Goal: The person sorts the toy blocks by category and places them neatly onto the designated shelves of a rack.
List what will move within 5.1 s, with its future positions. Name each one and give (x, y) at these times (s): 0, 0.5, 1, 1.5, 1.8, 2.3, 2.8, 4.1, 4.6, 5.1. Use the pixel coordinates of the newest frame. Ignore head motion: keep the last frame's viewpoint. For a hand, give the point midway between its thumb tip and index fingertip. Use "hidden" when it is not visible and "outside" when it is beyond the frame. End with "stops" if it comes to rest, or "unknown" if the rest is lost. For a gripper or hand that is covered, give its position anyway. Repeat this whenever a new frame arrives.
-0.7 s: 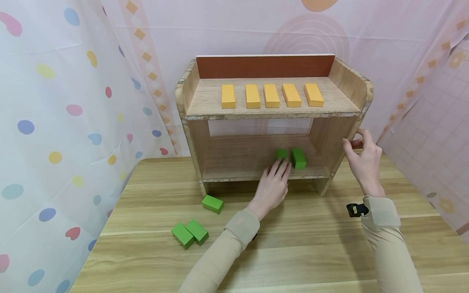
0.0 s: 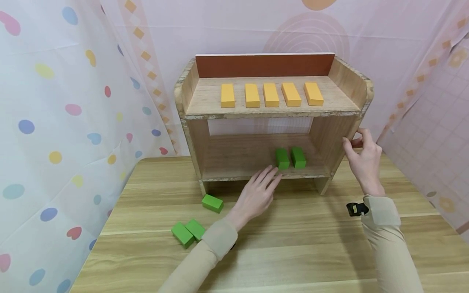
green block: (213, 203) (213, 203) (213, 203) (214, 206) (216, 207) (218, 210) (225, 206) (255, 172) (259, 170) (262, 168)
left hand: (266, 182) (241, 191) (220, 195) (206, 199) (204, 207) (205, 209) (213, 205) (241, 173) (246, 171) (251, 173)

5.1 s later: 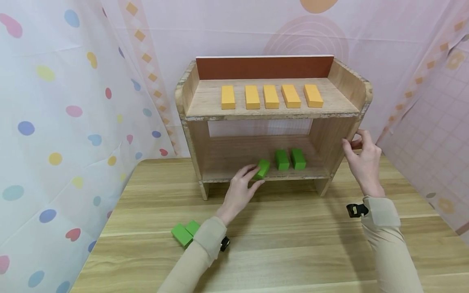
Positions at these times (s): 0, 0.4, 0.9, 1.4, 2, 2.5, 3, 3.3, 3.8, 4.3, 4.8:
green block: (262, 169) (263, 168) (266, 162) stops
green block: (193, 227) (193, 227) (193, 227) (193, 227) (193, 227) (193, 227) (193, 227) (193, 227) (199, 233) (202, 232) (205, 226)
left hand: (251, 174) (250, 179) (259, 177) (263, 172) (262, 172) (246, 181) (218, 198) (203, 212) (191, 226) stops

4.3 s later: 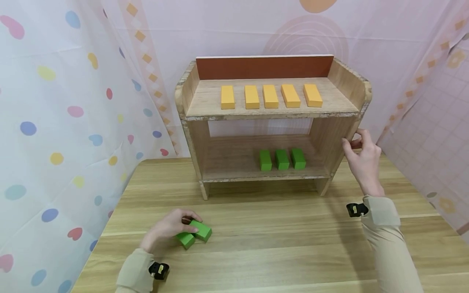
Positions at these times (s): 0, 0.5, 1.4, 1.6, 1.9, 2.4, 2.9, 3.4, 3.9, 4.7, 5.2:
green block: (201, 230) (204, 225) (212, 209) (219, 204) (226, 192) (236, 173) (243, 170) (246, 169) (248, 167) (249, 159) (249, 158)
left hand: (191, 225) (194, 224) (201, 208) (207, 203) (214, 192) (224, 176) (232, 171) (233, 175) (236, 177) (242, 175) (242, 174)

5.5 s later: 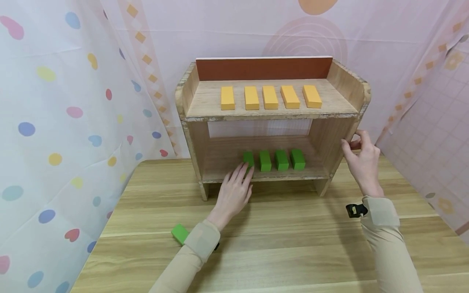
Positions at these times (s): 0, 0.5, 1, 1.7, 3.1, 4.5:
green block: (180, 234) (180, 234) (180, 234) (180, 234) (198, 224) (219, 181)
left hand: (241, 176) (234, 180) (218, 195) (187, 226) (188, 223) (207, 183)

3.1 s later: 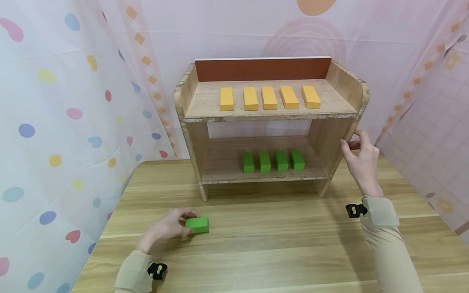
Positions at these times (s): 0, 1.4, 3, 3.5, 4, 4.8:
green block: (197, 225) (218, 181) (226, 176) (228, 174) (227, 170) (229, 165)
left hand: (187, 224) (206, 183) (212, 179) (214, 179) (218, 176) (221, 177)

